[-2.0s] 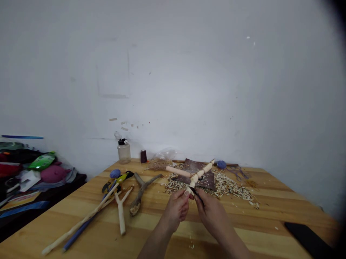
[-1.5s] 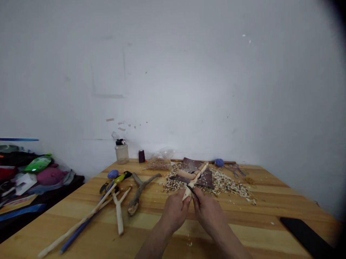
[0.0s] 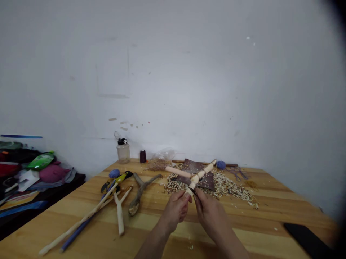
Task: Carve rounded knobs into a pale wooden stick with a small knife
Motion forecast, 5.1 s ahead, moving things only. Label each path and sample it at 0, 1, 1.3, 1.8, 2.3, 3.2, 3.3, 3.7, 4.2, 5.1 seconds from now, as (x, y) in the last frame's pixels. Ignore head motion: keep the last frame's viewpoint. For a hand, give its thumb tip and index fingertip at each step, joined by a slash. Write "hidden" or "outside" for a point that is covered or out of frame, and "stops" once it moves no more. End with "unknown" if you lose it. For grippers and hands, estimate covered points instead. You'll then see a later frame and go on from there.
small knife with black and blue handle: (200, 201) (201, 201) (203, 200) (209, 202) (209, 202) (209, 206) (209, 206) (204, 207) (200, 203) (198, 203)
right hand: (196, 198)/(192, 193) (196, 196)/(191, 194) (198, 197)/(194, 190) (200, 199)/(194, 191) (200, 200)/(193, 191) (202, 201)/(194, 194) (203, 201)/(194, 193) (195, 198)/(189, 192) (194, 199)/(192, 202) (195, 200)/(188, 191)

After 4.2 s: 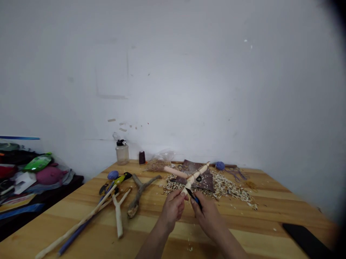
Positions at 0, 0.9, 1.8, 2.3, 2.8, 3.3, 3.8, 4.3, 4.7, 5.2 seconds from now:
pale forked stick with carved knobs: (192, 180) (192, 181) (193, 188) (192, 180) (186, 176) (192, 180) (194, 183) (189, 179) stops
small knife with black and blue handle: (199, 204) (198, 204) (198, 205) (205, 199) (202, 202) (201, 205) (200, 205) (205, 201) (209, 203) (208, 204)
left hand: (185, 191)/(186, 199) (185, 192)/(186, 200) (189, 202)/(189, 201) (187, 193)/(188, 199) (180, 189)/(183, 196) (184, 192)/(187, 199) (188, 196)/(188, 203) (186, 193)/(188, 198) stops
right hand: (194, 200)/(191, 203) (194, 201)/(188, 192) (193, 199)/(189, 200) (200, 195)/(195, 186) (195, 198)/(191, 197) (194, 200)/(191, 203) (193, 199)/(189, 200) (198, 197)/(194, 195) (198, 201)/(192, 192) (198, 200)/(192, 192)

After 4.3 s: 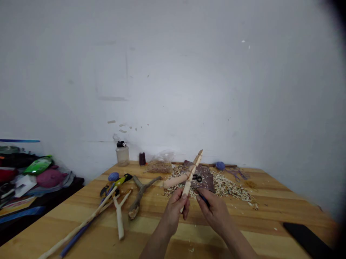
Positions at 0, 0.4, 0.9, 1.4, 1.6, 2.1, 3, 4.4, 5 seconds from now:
small knife with black and blue handle: (206, 201) (210, 203) (209, 205) (210, 205) (209, 205) (204, 207) (200, 204) (207, 213) (207, 199)
left hand: (187, 194)/(188, 199) (187, 195)/(189, 199) (187, 194)/(187, 199) (187, 194)/(187, 200) (186, 194)/(188, 200) (189, 195)/(190, 195) (185, 193)/(187, 199) (188, 195)/(191, 201) (183, 192)/(187, 191)
right hand: (198, 198)/(195, 196) (199, 201)/(193, 193) (199, 200)/(192, 192) (199, 201)/(193, 193) (200, 202)/(192, 193) (195, 200)/(189, 191) (196, 202)/(192, 200) (198, 196)/(196, 203) (199, 196)/(199, 194)

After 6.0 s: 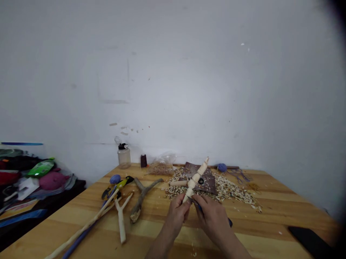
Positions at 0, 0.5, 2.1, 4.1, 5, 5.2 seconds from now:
small knife with black and blue handle: (204, 209) (210, 208) (213, 211) (204, 203) (208, 209) (209, 209)
right hand: (198, 204)/(191, 197) (202, 205)/(194, 197) (205, 208)/(196, 200) (199, 201)/(196, 199) (199, 206)/(191, 196) (201, 206)/(191, 195)

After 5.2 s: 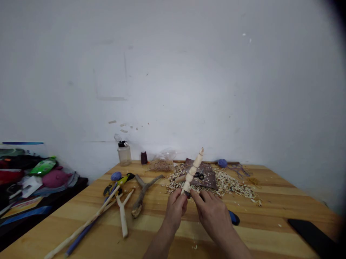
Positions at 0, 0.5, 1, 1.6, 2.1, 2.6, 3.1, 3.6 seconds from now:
small knife with black and blue handle: (209, 204) (209, 204) (209, 204) (203, 199) (207, 205) stops

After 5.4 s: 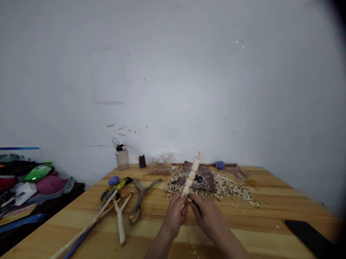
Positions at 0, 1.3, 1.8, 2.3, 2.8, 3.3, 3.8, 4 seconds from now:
small knife with black and blue handle: (199, 209) (198, 207) (197, 207) (205, 199) (202, 203) (200, 205) stops
left hand: (186, 196)/(186, 203) (188, 198)/(188, 207) (190, 202)/(190, 205) (191, 199)/(191, 200) (184, 194)/(190, 203) (187, 195)/(190, 200) (189, 199)/(192, 201) (190, 202)/(191, 204)
right hand: (194, 203)/(188, 197) (196, 204)/(190, 199) (195, 204)/(192, 205) (199, 196)/(194, 192) (197, 202)/(193, 202) (197, 202)/(190, 197) (196, 202)/(192, 200) (196, 202)/(193, 202)

